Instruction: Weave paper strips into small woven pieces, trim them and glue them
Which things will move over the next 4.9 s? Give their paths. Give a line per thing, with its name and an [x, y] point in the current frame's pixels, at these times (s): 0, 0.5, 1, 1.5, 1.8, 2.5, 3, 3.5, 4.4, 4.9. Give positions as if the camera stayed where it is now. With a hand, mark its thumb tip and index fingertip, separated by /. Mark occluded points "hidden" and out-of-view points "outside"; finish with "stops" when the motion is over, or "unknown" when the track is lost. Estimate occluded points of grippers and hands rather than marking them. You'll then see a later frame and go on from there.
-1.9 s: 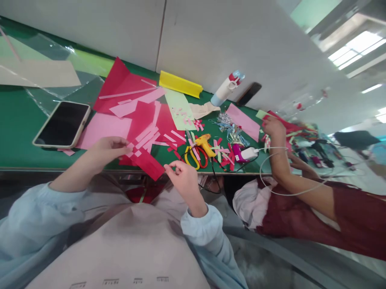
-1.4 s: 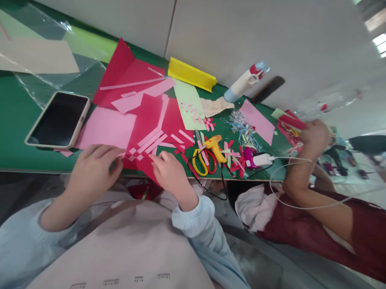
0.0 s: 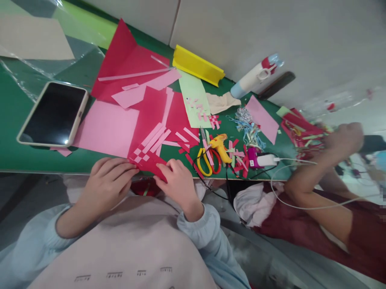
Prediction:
red and pink woven paper piece: [148, 154] [154, 156] [160, 159] stops
yellow hot glue gun: [220, 146] [220, 146] [220, 146] [220, 146] [222, 144] [220, 143] [233, 143] [236, 149] [240, 152] [240, 152]
left hand: [128, 175]/[137, 172] [139, 175]/[140, 176] [158, 174]/[155, 178] [179, 179]/[176, 181] [187, 179]/[185, 180] [195, 179]/[190, 183] [191, 177]/[189, 181] [191, 179]/[188, 183] [198, 163]/[188, 164] [219, 193]/[210, 192]
right hand: [156, 175]/[157, 165] [172, 172]/[172, 171] [212, 164]/[212, 167] [209, 164]/[212, 159] [213, 165]/[217, 158] [224, 155]/[228, 154] [238, 156]/[237, 153] [245, 160]/[243, 156] [217, 165]/[217, 166] [228, 167]/[228, 169]

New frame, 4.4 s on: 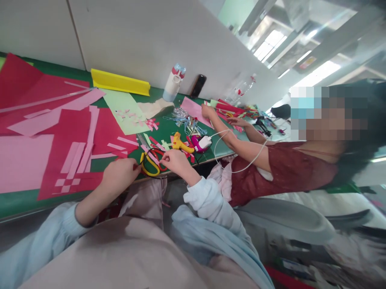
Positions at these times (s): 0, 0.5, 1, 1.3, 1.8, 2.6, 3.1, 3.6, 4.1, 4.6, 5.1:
yellow and red handled scissors: [150, 158] [150, 158] [150, 158] [150, 158] [149, 158] [158, 150] [142, 167] [132, 177] [123, 181] [109, 172] [83, 162]
left hand: [139, 166]/[133, 171] [169, 186]/[164, 189] [169, 202]/[166, 194] [167, 189]/[159, 198] [134, 168]/[126, 182] [46, 174]/[45, 182] [66, 187]/[51, 189] [70, 187]/[60, 189] [68, 184]/[55, 170] [70, 191]/[62, 173] [76, 199]/[74, 191]
right hand: [160, 162]/[162, 163] [167, 159]/[169, 161] [156, 159]/[157, 158] [161, 150]/[165, 153] [150, 167]/[157, 156] [155, 158]/[160, 149] [136, 179]/[143, 164] [127, 192]/[133, 174] [114, 198]/[123, 178] [91, 195]/[106, 173] [38, 199]/[78, 168]

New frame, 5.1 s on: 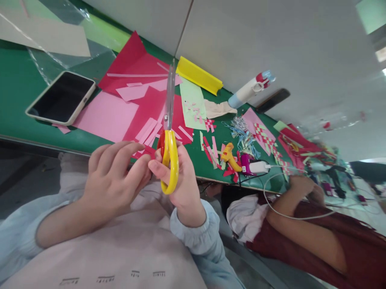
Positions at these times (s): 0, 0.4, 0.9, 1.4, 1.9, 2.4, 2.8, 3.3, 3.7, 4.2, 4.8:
red and pink woven paper piece: [147, 141] [147, 141] [147, 141] [147, 141] [147, 141] [147, 141] [147, 141] [145, 147] [146, 147] [143, 143] [138, 137]
yellow and red handled scissors: [169, 142] [164, 141] [169, 141] [174, 143] [179, 151] [178, 161] [178, 163] [178, 163] [181, 164] [179, 178] [164, 188]
left hand: [149, 169]/[151, 162] [148, 170]/[151, 161] [153, 171]/[156, 159] [146, 167]/[154, 144] [144, 167]/[155, 142] [143, 169]/[149, 155] [136, 162]/[136, 153] [137, 151]/[129, 147] [138, 150]/[133, 144] [136, 145]/[129, 141] [139, 145]/[134, 138]
right hand: [144, 163]/[163, 145] [139, 167]/[162, 144] [140, 167]/[165, 144] [155, 159]/[168, 145] [164, 164]/[175, 152] [167, 172]/[175, 164] [168, 173]/[175, 165] [169, 172]/[175, 165] [173, 173]/[178, 165] [172, 188]/[174, 175] [155, 207]/[161, 183]

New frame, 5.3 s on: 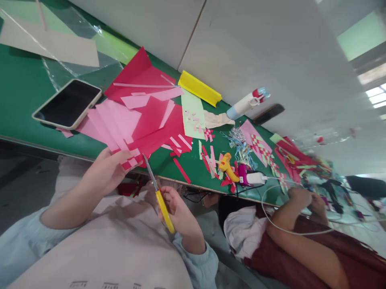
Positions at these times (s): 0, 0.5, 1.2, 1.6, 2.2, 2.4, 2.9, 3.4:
red and pink woven paper piece: [132, 149] [131, 152] [134, 149] [138, 154] [138, 158] [136, 158] [138, 153] [137, 151]
left hand: [140, 152]/[136, 151] [139, 153]/[137, 146] [135, 154]/[131, 149] [138, 158]/[123, 157] [142, 159]/[140, 153] [144, 160]/[141, 153] [146, 156]/[140, 149] [148, 153]/[133, 153]
right hand: [151, 218]/[159, 193] [159, 218]/[160, 194] [165, 205]/[163, 191] [158, 226]/[165, 189] [156, 224]/[166, 189] [157, 222]/[166, 188] [152, 224]/[163, 189] [159, 209]/[162, 190]

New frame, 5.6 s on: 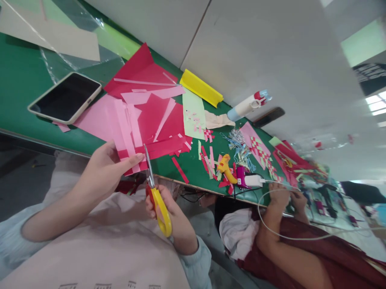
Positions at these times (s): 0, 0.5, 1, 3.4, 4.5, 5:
red and pink woven paper piece: [136, 150] [135, 150] [133, 151] hidden [151, 136] [149, 139]
yellow and red handled scissors: hidden hidden [155, 196] [173, 182] [165, 190] [165, 190]

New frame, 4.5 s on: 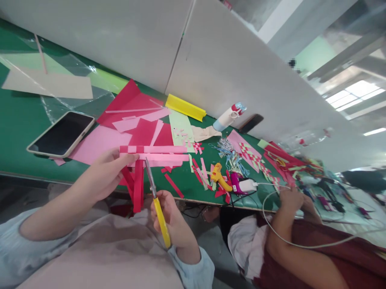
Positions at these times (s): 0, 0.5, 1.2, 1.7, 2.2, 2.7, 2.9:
yellow and red handled scissors: [159, 208] [158, 208] [155, 204] [152, 208] [154, 207] [153, 203] [151, 204]
left hand: [141, 157]/[135, 160] [146, 159]/[139, 163] [149, 156]/[144, 160] [145, 161]/[142, 161] [149, 158]/[143, 161] [149, 157]/[146, 157] [149, 157]/[145, 157]
right hand: [145, 227]/[155, 198] [148, 219]/[154, 197] [146, 215]/[151, 196] [145, 216]/[153, 194] [145, 221]/[151, 199] [140, 213]/[151, 195] [138, 215]/[149, 196]

